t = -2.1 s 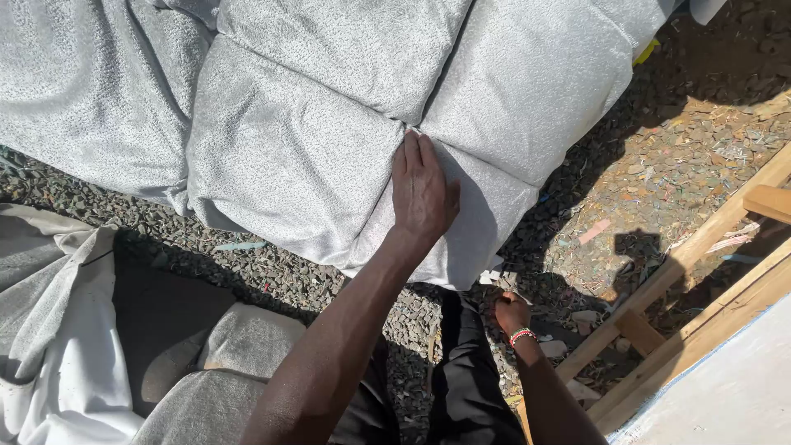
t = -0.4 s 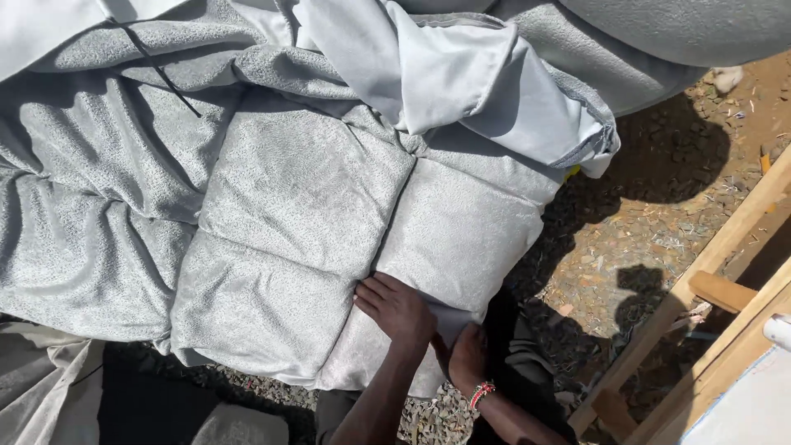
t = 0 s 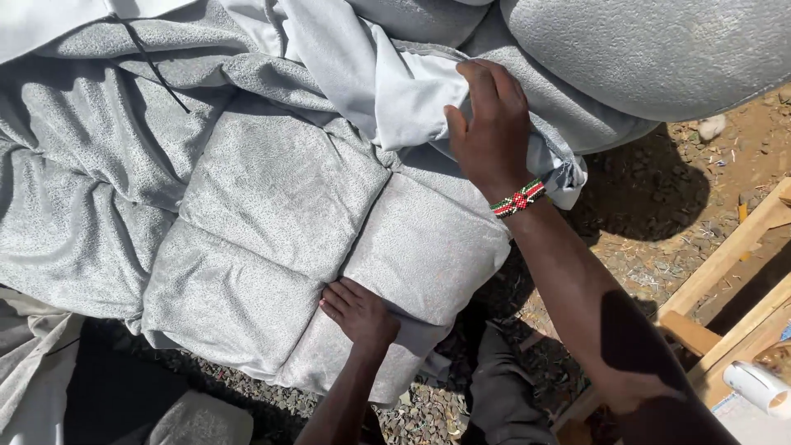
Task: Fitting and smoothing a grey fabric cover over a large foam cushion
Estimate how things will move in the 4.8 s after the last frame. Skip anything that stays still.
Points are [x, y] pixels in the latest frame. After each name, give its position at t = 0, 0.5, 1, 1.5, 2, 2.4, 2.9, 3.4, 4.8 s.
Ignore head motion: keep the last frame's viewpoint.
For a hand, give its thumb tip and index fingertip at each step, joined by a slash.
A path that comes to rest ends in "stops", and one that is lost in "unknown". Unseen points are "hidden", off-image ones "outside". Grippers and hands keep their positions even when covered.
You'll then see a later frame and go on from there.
grey quilted fabric cover: [284, 192] [286, 188] [273, 187] [299, 169] [285, 195] [283, 188] [274, 190] [272, 189] [273, 176]
left hand: [380, 306]/[342, 281] [424, 207]/[415, 203] [528, 207]/[520, 209] [441, 158]/[440, 171] [441, 166]/[433, 142] [403, 141]/[415, 144] [403, 147]/[395, 148] [394, 146]/[397, 145] [411, 131]/[403, 136]
right hand: [449, 108]/[457, 65] [385, 231]/[390, 214] [457, 94]/[462, 71] [422, 162]/[426, 152] [506, 139]/[504, 131] [472, 137]/[466, 132] [449, 150]/[439, 143] [439, 146]/[427, 141] [441, 109]/[442, 111]

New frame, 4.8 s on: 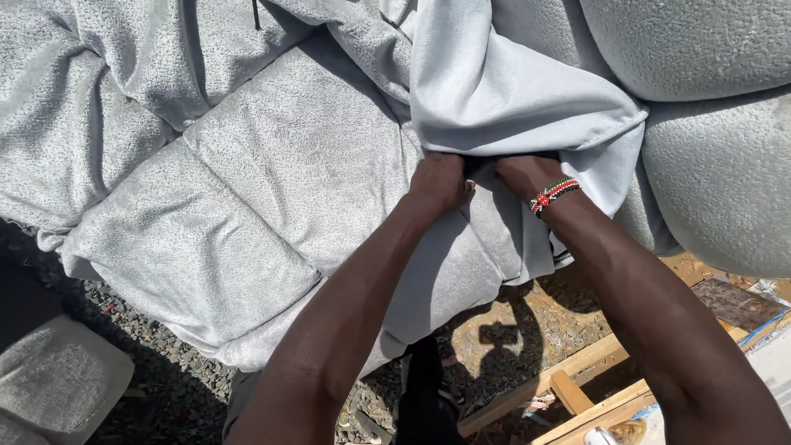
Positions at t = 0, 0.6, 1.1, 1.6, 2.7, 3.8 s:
left hand: [469, 178]/[455, 176] [487, 186]/[488, 186] [494, 212]/[490, 206] [489, 193]/[481, 194] [471, 210]/[464, 206] [428, 189]/[400, 140]
right hand: [510, 173]/[508, 174] [522, 171]/[526, 182] [513, 192]/[520, 204] [494, 165]/[495, 176] [475, 194]/[487, 208] [448, 220]/[430, 194]

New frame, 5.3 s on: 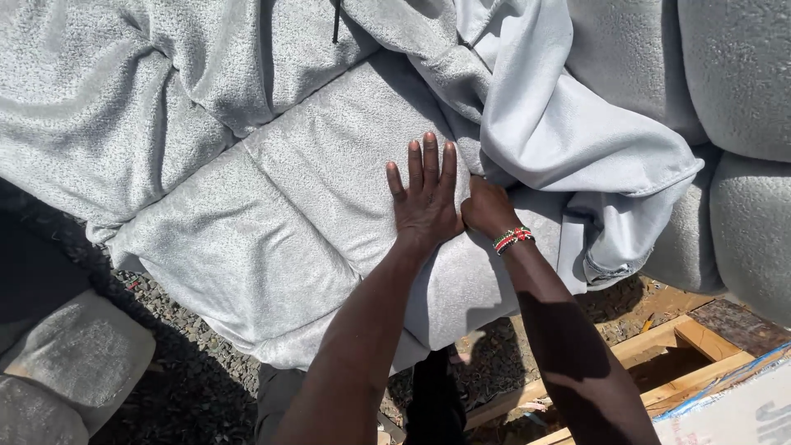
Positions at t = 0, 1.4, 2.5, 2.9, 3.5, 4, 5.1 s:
grey quilted fabric cover: [340, 155] [342, 169] [316, 147] [318, 139] [345, 154] [365, 161] [351, 160]
left hand: [463, 196]/[449, 144] [249, 182]/[176, 161] [245, 181]/[180, 164] [251, 183]/[173, 168] [276, 134]/[183, 138] [345, 183]/[306, 123] [378, 75]/[386, 67]
right hand: [469, 198]/[471, 193] [255, 202]/[241, 157] [228, 180]/[247, 140] [231, 155]/[255, 135] [301, 230]/[305, 200] [317, 284]/[342, 245] [417, 116]/[427, 77]

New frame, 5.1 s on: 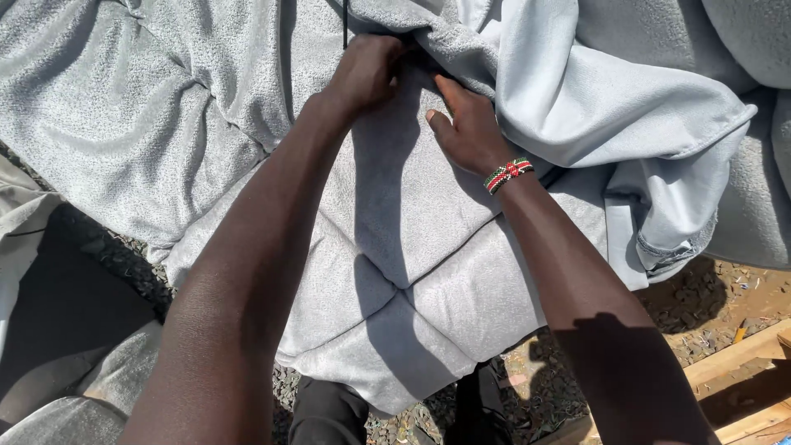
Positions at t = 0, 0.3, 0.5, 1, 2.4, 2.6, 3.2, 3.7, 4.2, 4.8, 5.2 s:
grey quilted fabric cover: [371, 167] [372, 165] [369, 157] [374, 157] [388, 157] [405, 153] [399, 151] [395, 146] [389, 144] [382, 163] [381, 194]
left hand: [390, 83]/[396, 73] [409, 79]/[407, 73] [400, 77]/[398, 87] [414, 68]/[423, 72] [441, 247]/[401, 191] [445, 245]/[401, 188] [444, 244]/[403, 188] [443, 243]/[403, 187] [444, 243]/[404, 189] [439, 243]/[399, 190] [438, 247]/[397, 187]
right hand: [430, 112]/[436, 74] [419, 88]/[431, 99] [417, 87]/[447, 103] [482, 156]/[472, 139] [595, 267]/[635, 258] [500, 253]/[512, 222] [578, 304]/[574, 285] [589, 193]/[555, 168] [555, 163]/[545, 163] [369, 356]/[414, 331] [412, 318]/[414, 331]

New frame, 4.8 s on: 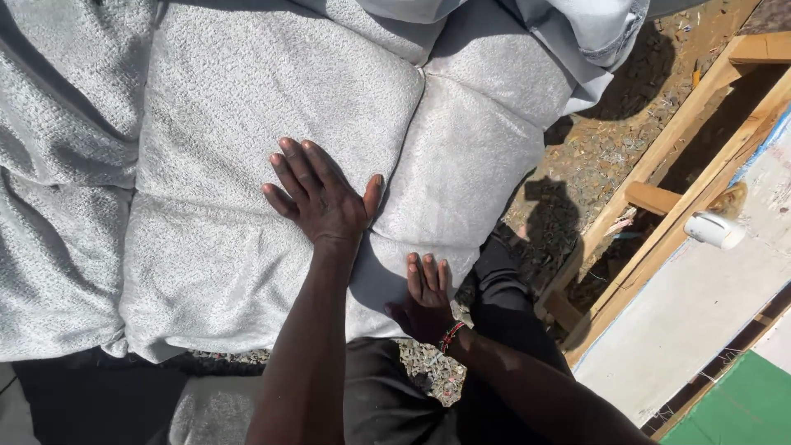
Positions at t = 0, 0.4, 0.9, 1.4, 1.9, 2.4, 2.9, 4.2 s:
grey quilted fabric cover: [272, 124] [291, 159] [430, 206] [474, 231] [361, 190] [330, 208] [335, 203] [414, 254]
left hand: [382, 172]/[306, 144] [382, 179]/[301, 143] [463, 258]/[437, 217] [487, 279]/[458, 231] [492, 270]/[464, 228] [471, 258]/[444, 232] [485, 269]/[492, 255] [472, 271]/[456, 255]
right hand: [385, 307]/[411, 263] [404, 249]/[411, 263] [413, 311]/[443, 280] [487, 348]/[485, 338] [478, 273]/[474, 264] [439, 225]/[438, 202] [476, 209]/[476, 215] [460, 241]/[474, 226]

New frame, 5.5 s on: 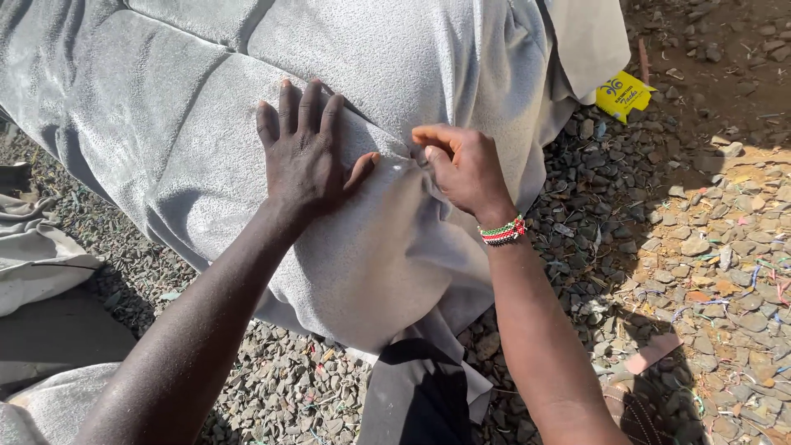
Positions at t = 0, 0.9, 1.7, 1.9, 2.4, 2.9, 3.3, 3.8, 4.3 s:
grey quilted fabric cover: [321, 142] [329, 200] [329, 203] [316, 184] [319, 170] [312, 154] [313, 148] [311, 153] [318, 169]
right hand: [429, 149]/[412, 133] [441, 234]/[449, 240] [449, 215]/[443, 199] [439, 232]/[428, 223] [458, 230]/[465, 237] [443, 197]/[438, 199] [468, 192]/[479, 185] [429, 196]/[431, 170] [433, 186]/[414, 177]

